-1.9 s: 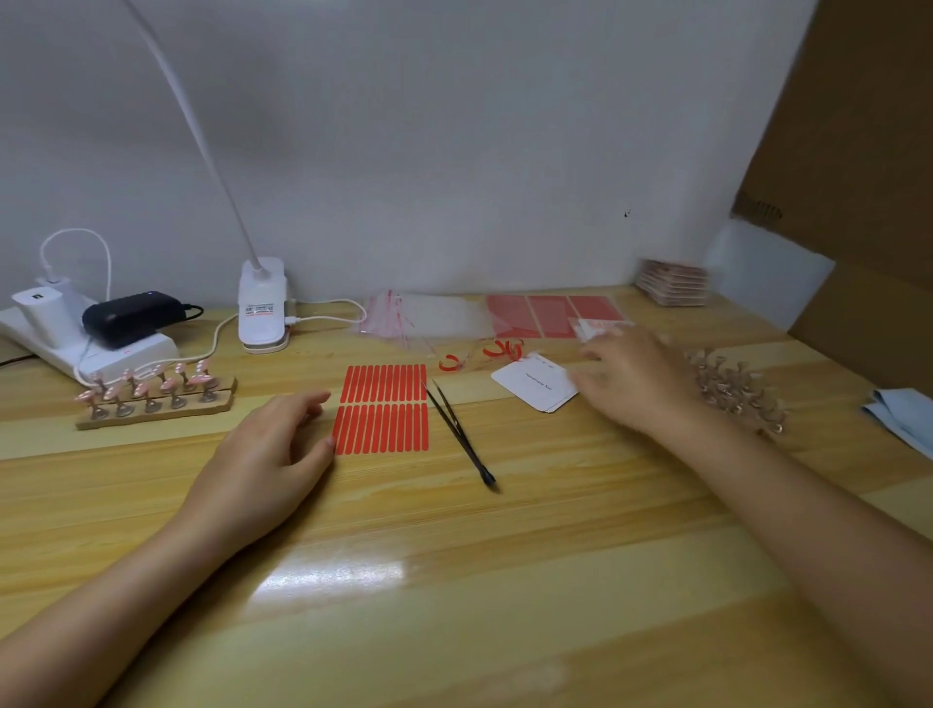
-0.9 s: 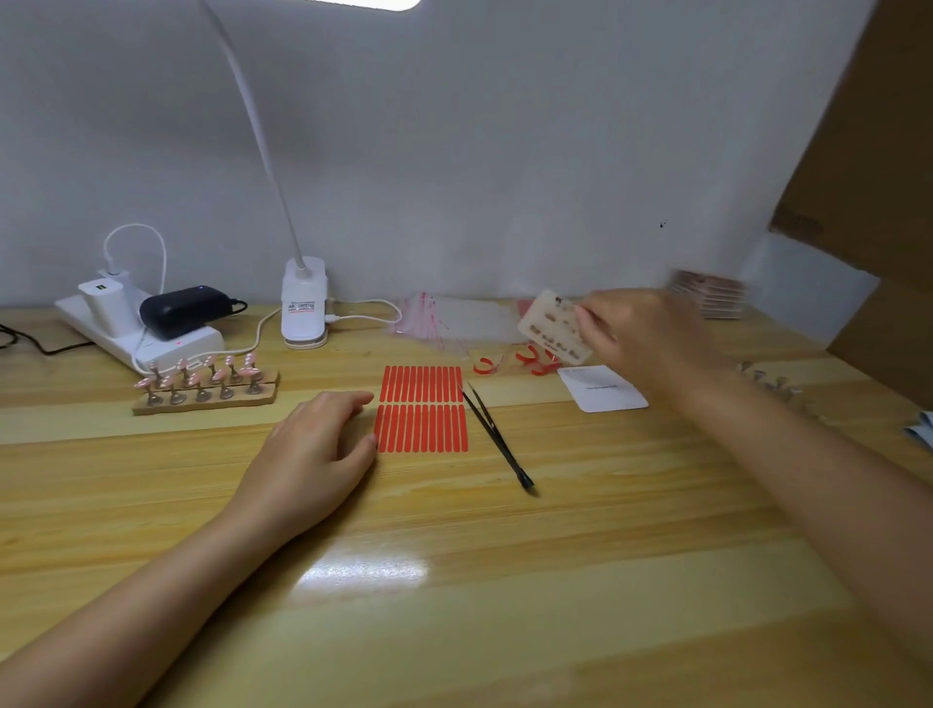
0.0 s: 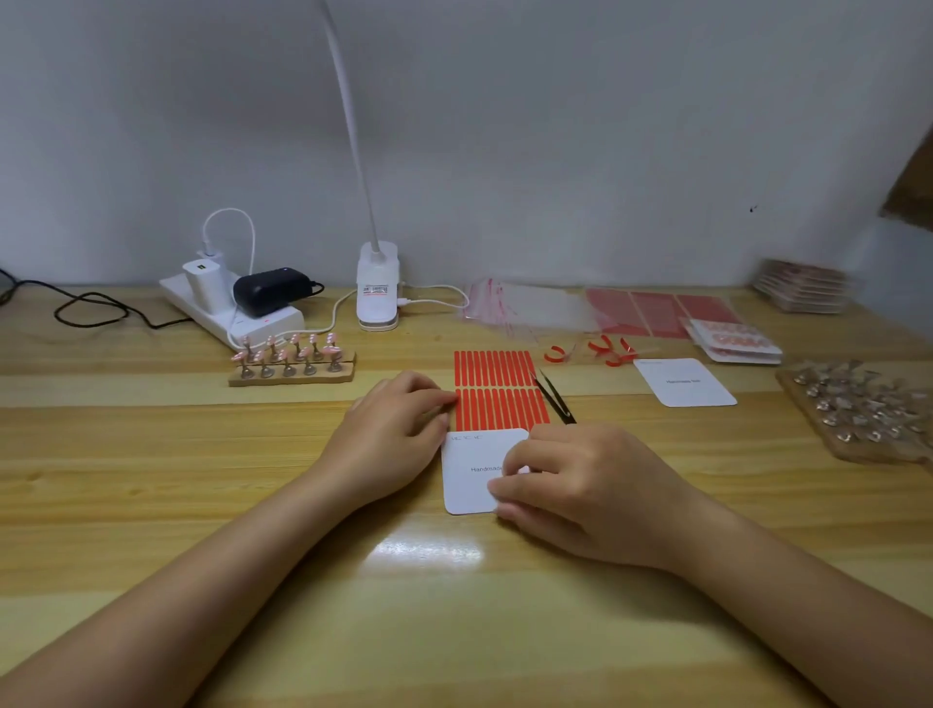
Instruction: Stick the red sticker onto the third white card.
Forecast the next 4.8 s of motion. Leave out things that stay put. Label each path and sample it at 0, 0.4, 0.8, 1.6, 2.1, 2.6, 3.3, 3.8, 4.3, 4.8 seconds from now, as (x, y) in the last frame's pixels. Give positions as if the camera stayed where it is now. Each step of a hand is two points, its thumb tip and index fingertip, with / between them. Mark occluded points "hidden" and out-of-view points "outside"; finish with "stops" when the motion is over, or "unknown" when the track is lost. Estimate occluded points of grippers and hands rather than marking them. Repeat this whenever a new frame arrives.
black tweezers: (561, 409) (568, 418) (598, 404) (543, 340) (533, 357) (533, 363) (546, 348) (565, 336) (530, 355) (520, 358)
red sticker strip: (459, 410) (459, 410) (459, 410) (459, 410) (459, 410) (459, 410) (459, 391) (453, 408) stops
right hand: (497, 496)/(512, 493) (533, 404)/(541, 367) (593, 366)/(557, 359) (479, 334)/(499, 345) (473, 359)/(501, 361) (471, 364)/(491, 363) (493, 340)/(511, 337) (512, 313)/(529, 312) (465, 346)/(493, 359) (459, 356)/(473, 360)

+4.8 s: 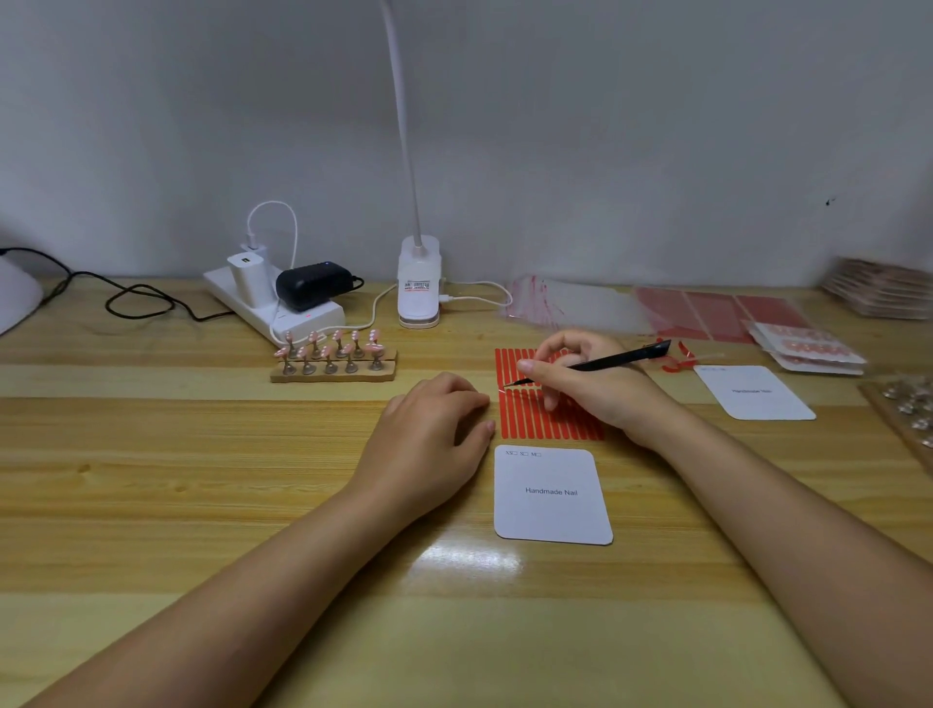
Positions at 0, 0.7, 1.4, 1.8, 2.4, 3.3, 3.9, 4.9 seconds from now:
white printed card: (551, 493) (551, 493) (553, 501) (529, 453) stops
black tweezers: (592, 365) (628, 330) (648, 344) (650, 345) (646, 349) (646, 351) (649, 351) (634, 361)
red sticker strip: (503, 413) (515, 349) (538, 362) (540, 356) (527, 348) (521, 364) (530, 379) (526, 380)
left hand: (496, 409)/(495, 381) (497, 409)/(498, 379) (555, 520)/(527, 444) (536, 475)/(502, 410) (499, 367)/(504, 385) (484, 366)/(494, 376) (496, 380)/(505, 396) (494, 385)/(500, 401)
right hand: (510, 358)/(525, 362) (549, 311)/(549, 305) (575, 315)/(579, 311) (577, 315)/(582, 308) (572, 302)/(576, 297) (575, 326)/(565, 319) (563, 317)/(578, 347) (547, 357)/(576, 344)

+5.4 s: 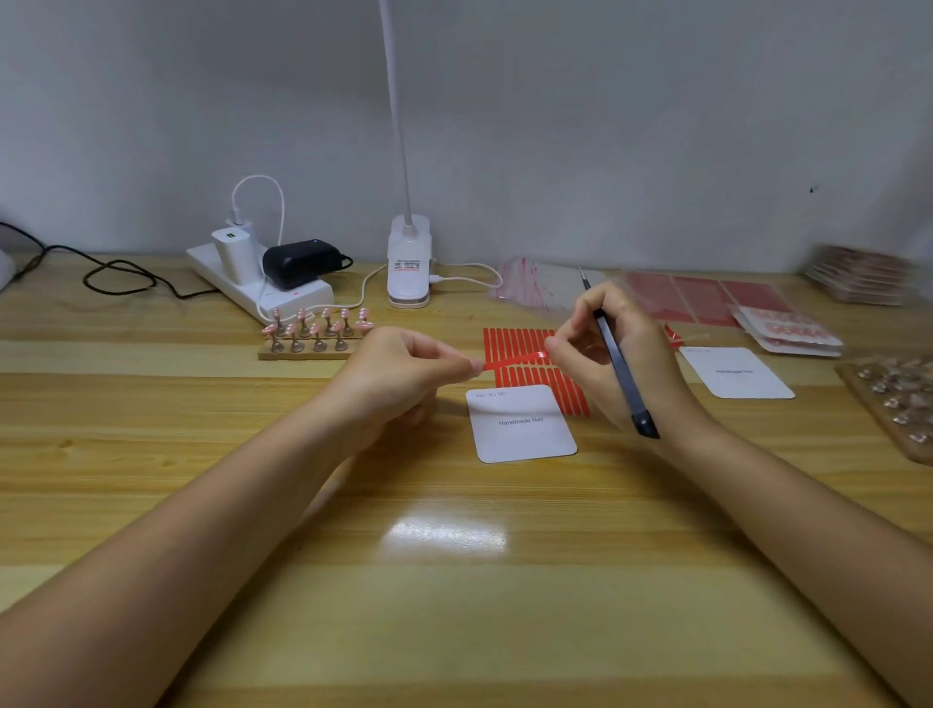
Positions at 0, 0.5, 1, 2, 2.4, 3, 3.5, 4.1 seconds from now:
white printed card: (520, 422) (520, 422) (520, 422) (520, 422) (520, 422) (520, 422) (533, 438) (536, 431)
black tweezers: (615, 355) (595, 388) (593, 392) (585, 394) (580, 394) (572, 401) (589, 404) (588, 404)
red sticker strip: (515, 361) (509, 389) (510, 396) (511, 402) (511, 404) (510, 407) (530, 405) (528, 404)
left hand: (483, 363)/(481, 374) (483, 383)/(479, 397) (484, 396)/(477, 410) (479, 409)/(459, 402) (476, 412)/(464, 410) (473, 388)/(462, 399) (516, 416)/(519, 384) (526, 421)/(499, 397)
right hand: (549, 338)/(569, 327) (539, 373)/(553, 366) (542, 379)/(554, 371) (538, 386)/(553, 379) (536, 390)/(544, 382) (536, 396)/(548, 383) (561, 387)/(564, 381) (559, 391)/(569, 390)

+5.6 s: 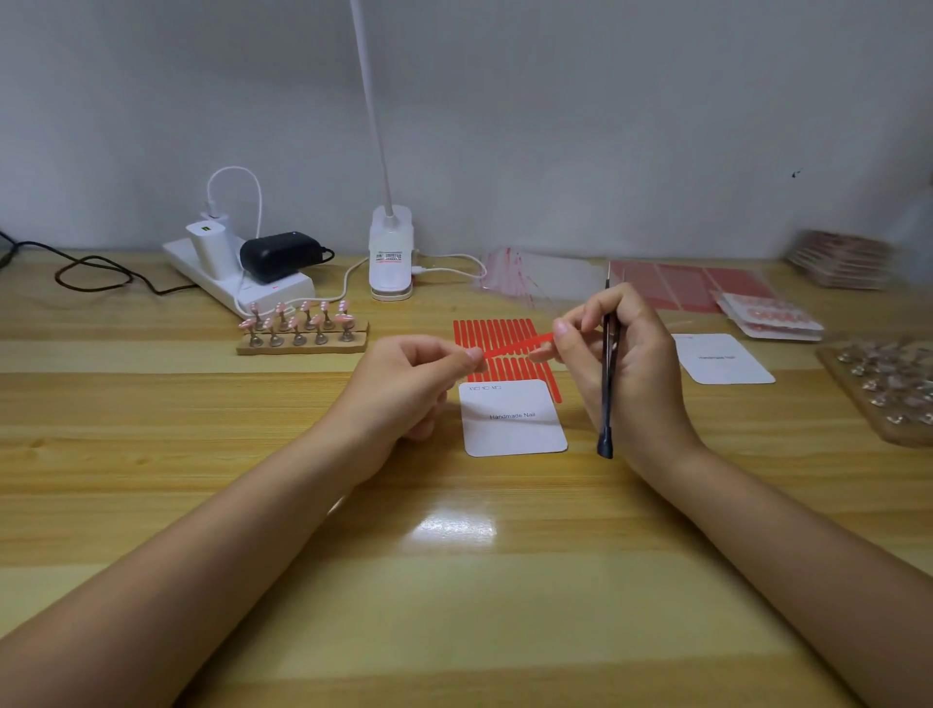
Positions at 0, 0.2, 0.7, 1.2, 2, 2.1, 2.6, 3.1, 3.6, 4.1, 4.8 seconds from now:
black tweezers: (608, 365) (598, 371) (578, 388) (568, 397) (557, 403) (556, 405) (559, 403) (557, 404) (554, 401) (579, 393) (598, 392)
red sticker strip: (518, 346) (515, 356) (509, 389) (509, 398) (507, 399) (504, 400) (507, 399) (508, 400) (510, 401) stops
left hand: (480, 351)/(485, 374) (477, 356)/(478, 381) (477, 382)/(481, 403) (483, 389)/(483, 412) (477, 394)/(473, 405) (469, 395)/(465, 413) (506, 409)/(500, 377) stops
right hand: (552, 320)/(576, 327) (550, 333)/(573, 342) (541, 376)/(557, 377) (538, 386)/(551, 388) (540, 390)/(547, 390) (540, 390)/(547, 390) (537, 392)/(548, 391) (546, 391)/(542, 390) (553, 388)/(541, 388) (547, 368)/(560, 377) (565, 362)/(582, 394)

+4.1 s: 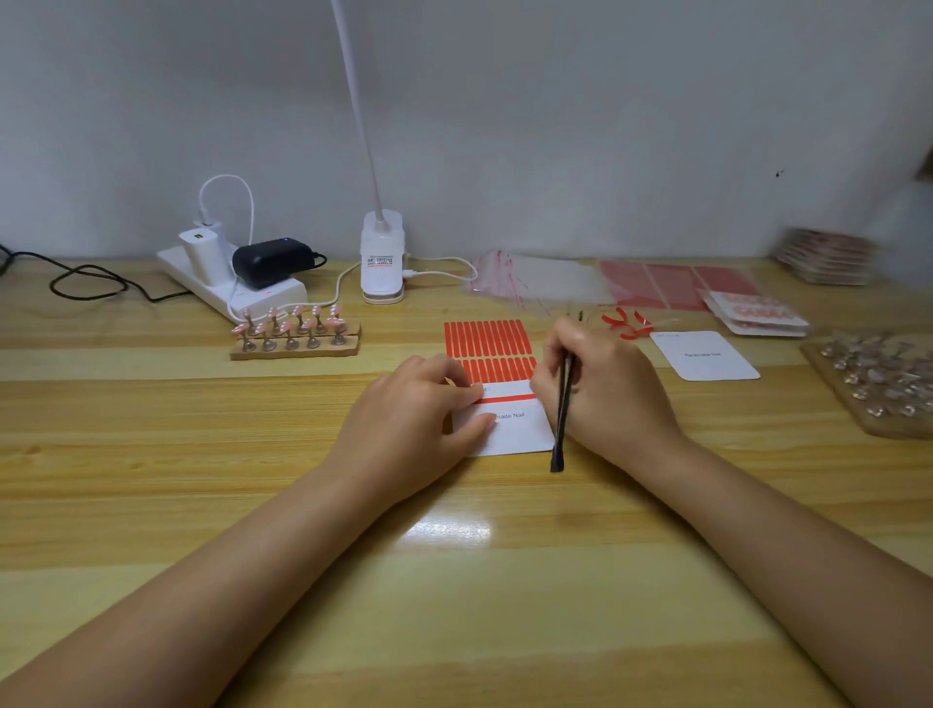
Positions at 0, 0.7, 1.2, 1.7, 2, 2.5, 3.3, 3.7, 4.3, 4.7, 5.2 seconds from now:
white printed card: (501, 418) (502, 416) (502, 417) (497, 403) (501, 385) (508, 375) (498, 376) stops
black tweezers: (564, 391) (584, 390) (564, 399) (571, 382) (587, 372) (597, 366) (568, 403) (571, 399) (564, 413) stops
red sticker strip: (504, 399) (503, 397) (503, 399) (503, 379) (501, 360) (502, 352) (499, 351) stops
left hand: (494, 406)/(490, 381) (493, 408)/(484, 382) (495, 402)/(476, 337) (476, 379)/(473, 338) (469, 364)/(479, 348) (464, 371)/(487, 362) (462, 368)/(482, 367) stops
right hand: (534, 367)/(545, 376) (551, 361)/(567, 392) (498, 411)/(521, 384) (499, 384)/(524, 348) (513, 354)/(543, 338) (526, 332)/(549, 332) (481, 382)/(503, 374) (491, 368)/(509, 376) (485, 372)/(509, 387) (483, 375)/(509, 389) (491, 364)/(515, 374)

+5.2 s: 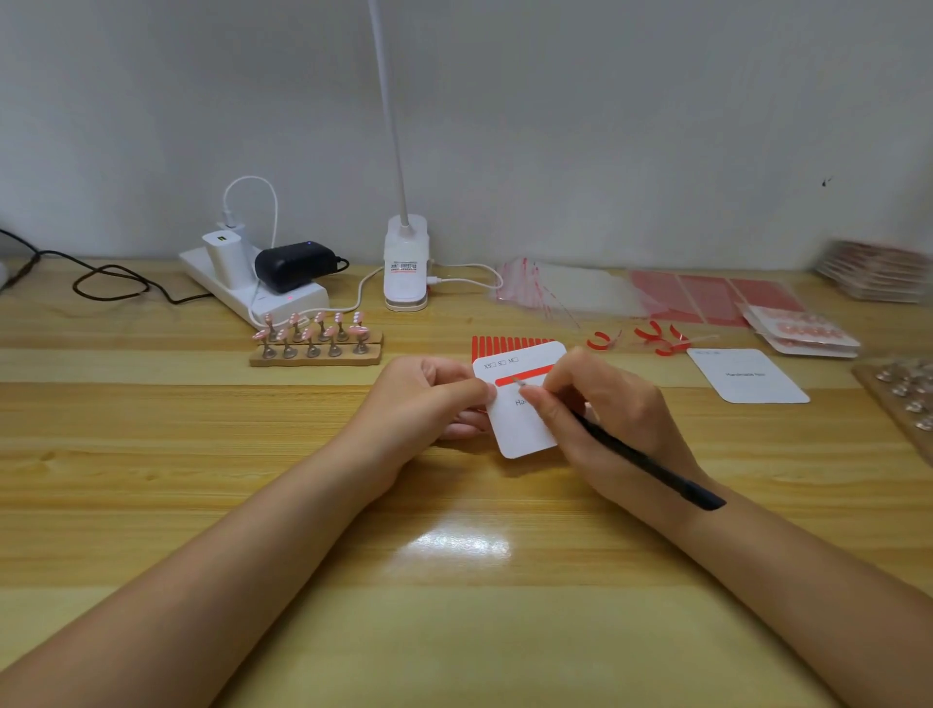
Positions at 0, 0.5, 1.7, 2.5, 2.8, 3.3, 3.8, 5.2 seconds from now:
white printed card: (529, 399) (530, 397) (529, 394) (531, 393) (531, 392) (531, 392) (533, 393) (524, 365)
black tweezers: (609, 441) (605, 444) (609, 441) (614, 435) (606, 436) (607, 436) (617, 429) (596, 403)
red sticker strip: (529, 374) (530, 372) (531, 370) (531, 367) (532, 367) (533, 367) (535, 369) (532, 342)
left hand: (493, 389)/(513, 389) (495, 388)/(510, 394) (497, 380)/(514, 384) (496, 380)/(513, 382) (499, 380)/(519, 379) (499, 379)/(523, 376) (502, 380)/(522, 375) (512, 378)/(527, 353)
right hand: (527, 382)/(551, 393) (518, 394)/(543, 405) (529, 382)/(548, 399) (535, 378)/(554, 398) (527, 380)/(547, 397) (524, 383)/(547, 399) (533, 375)/(553, 396) (501, 368)/(545, 348)

